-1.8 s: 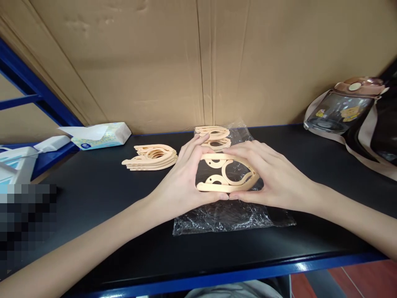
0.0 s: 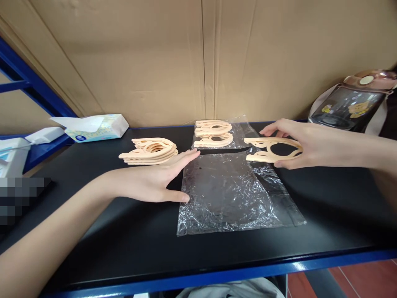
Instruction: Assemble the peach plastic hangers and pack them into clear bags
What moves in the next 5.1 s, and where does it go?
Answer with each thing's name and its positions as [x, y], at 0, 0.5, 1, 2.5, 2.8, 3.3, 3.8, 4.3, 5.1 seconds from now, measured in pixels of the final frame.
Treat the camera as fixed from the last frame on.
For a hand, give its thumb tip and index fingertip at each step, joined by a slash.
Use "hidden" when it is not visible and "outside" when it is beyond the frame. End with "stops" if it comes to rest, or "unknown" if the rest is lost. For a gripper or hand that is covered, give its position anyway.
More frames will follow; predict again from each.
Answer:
peach folding hanger: [273, 150] [267, 166] hidden [214, 170] stops
peach folding hanger: [151, 147] [151, 147] [151, 147] [151, 147] [151, 147] [151, 147] [151, 147] [152, 148] [221, 176]
left hand: [189, 198]/[202, 153] [191, 199]/[200, 159] [192, 200]/[201, 160] [194, 202]/[202, 153] [195, 203]/[207, 160] [192, 201]/[215, 186] [167, 145]/[168, 115] [152, 164]/[156, 140] [223, 204]/[218, 155]
right hand: [272, 157]/[264, 137] [269, 175]/[259, 159] unknown

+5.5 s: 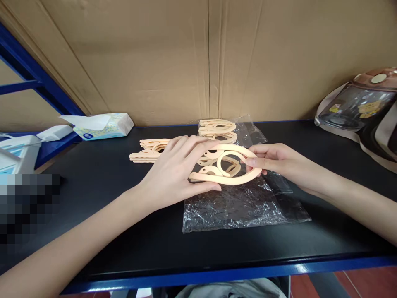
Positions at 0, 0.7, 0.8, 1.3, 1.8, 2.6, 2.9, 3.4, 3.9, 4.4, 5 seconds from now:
peach folding hanger: [228, 165] [230, 162] [230, 163] [230, 168] [257, 163] [275, 175] [264, 187] [265, 189] [239, 196] [223, 197] [219, 197]
left hand: [223, 189]/[220, 146] [216, 184]/[214, 142] [215, 184]/[213, 144] [220, 187]/[218, 150] [218, 179]/[221, 148] [207, 179]/[218, 165] [207, 179]/[217, 165] [210, 208]/[225, 168] [213, 227]/[229, 170] unknown
right hand: [243, 161]/[245, 171] [244, 161]/[248, 172] [245, 162]/[248, 172] [236, 194]/[228, 148] [259, 181]/[240, 151] [281, 190]/[264, 166] [271, 201]/[261, 185] [283, 201]/[257, 171] [265, 203]/[237, 169] [249, 202]/[227, 164] [246, 202]/[227, 166]

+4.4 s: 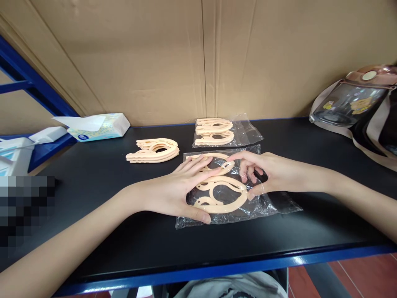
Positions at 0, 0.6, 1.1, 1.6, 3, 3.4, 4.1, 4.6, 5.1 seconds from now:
peach folding hanger: [220, 195] [217, 195] [211, 194] stops
peach folding hanger: [154, 147] [154, 147] [154, 147] [154, 146] [220, 165] [220, 158] [225, 161] [246, 160] [273, 163]
right hand: [246, 199]/[224, 163] [243, 199]/[224, 164] [248, 155]/[236, 137] [246, 160]/[239, 139] [238, 167]/[241, 175] [241, 157]/[247, 168] [237, 180]/[232, 140] [249, 177]/[239, 143] [276, 174]/[264, 148]

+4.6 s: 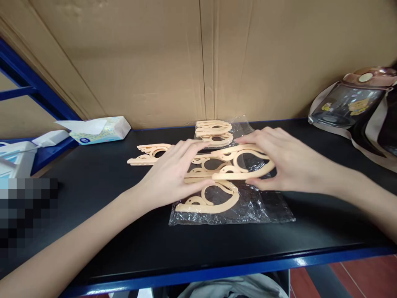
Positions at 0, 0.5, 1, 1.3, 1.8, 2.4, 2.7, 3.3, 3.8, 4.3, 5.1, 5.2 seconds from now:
peach folding hanger: [244, 162] [271, 165] [271, 169] [266, 166] [267, 165] [256, 169] [256, 163] [231, 169] [221, 170] [215, 170] [212, 172] [212, 172]
clear plastic bag: [227, 189] [226, 188] [226, 190] [234, 193] [241, 198] [237, 198] [238, 197] [243, 195] [245, 194] [243, 194] [240, 195] [239, 195]
left hand: [212, 180]/[210, 146] [193, 164]/[197, 158] [194, 167]/[199, 160] [198, 170]/[202, 163] [188, 171]/[207, 166] [184, 167]/[205, 166] [186, 166]/[204, 166] [192, 166]/[201, 162] [196, 168]/[199, 164] [194, 165]/[197, 164] [187, 160]/[192, 165] [184, 160]/[192, 164]
right hand: [247, 179]/[237, 146] [274, 175]/[262, 150] [276, 177]/[262, 156] [271, 178]/[262, 155] [272, 176]/[259, 146] [267, 179]/[249, 153] [268, 171]/[254, 147] [255, 178]/[254, 157] [244, 174]/[251, 156] [238, 172]/[247, 157] [235, 174]/[242, 159] [235, 173]/[241, 159]

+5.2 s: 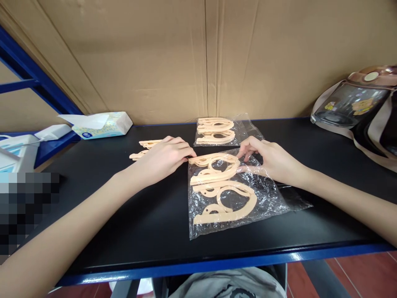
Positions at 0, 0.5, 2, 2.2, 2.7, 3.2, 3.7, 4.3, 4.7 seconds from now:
peach folding hanger: [151, 147] [151, 147] [165, 142] [185, 137] [232, 163] [230, 162] [228, 160] [257, 140] [288, 163]
left hand: [186, 156]/[194, 161] [189, 181]/[207, 153] [160, 152]/[165, 134] [178, 150]/[181, 126] [215, 178]/[221, 146] [216, 187]/[219, 139] [217, 183]/[219, 141] [221, 192]/[220, 131] [195, 225]/[216, 164]
right hand: [237, 170]/[243, 156] [238, 170]/[242, 157] [261, 148]/[244, 141] [261, 143]/[247, 141] [243, 169]/[246, 174] [244, 164]/[242, 170] [243, 172]/[234, 155] [253, 161]/[246, 122] [294, 167]/[272, 150]

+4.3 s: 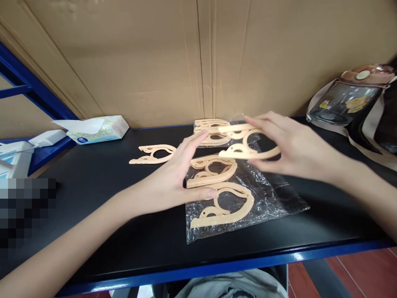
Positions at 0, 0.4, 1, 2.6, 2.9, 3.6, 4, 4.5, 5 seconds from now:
peach folding hanger: [250, 142] [284, 163] [262, 189] [239, 192] [235, 193] [222, 199] stops
clear plastic bag: [239, 193] [240, 192] [238, 190] [231, 190] [234, 190] [235, 189] [235, 190] [233, 190] [231, 190]
left hand: [217, 195]/[214, 134] [192, 229]/[213, 166] [196, 223]/[212, 165] [196, 226]/[210, 165] stops
right hand: [249, 162]/[241, 123] [290, 167]/[269, 150] [260, 188]/[246, 175] [255, 205]/[229, 179] [267, 200]/[242, 178] [255, 198]/[228, 180] [253, 207]/[223, 181] [250, 205]/[227, 186] [249, 208]/[236, 190]

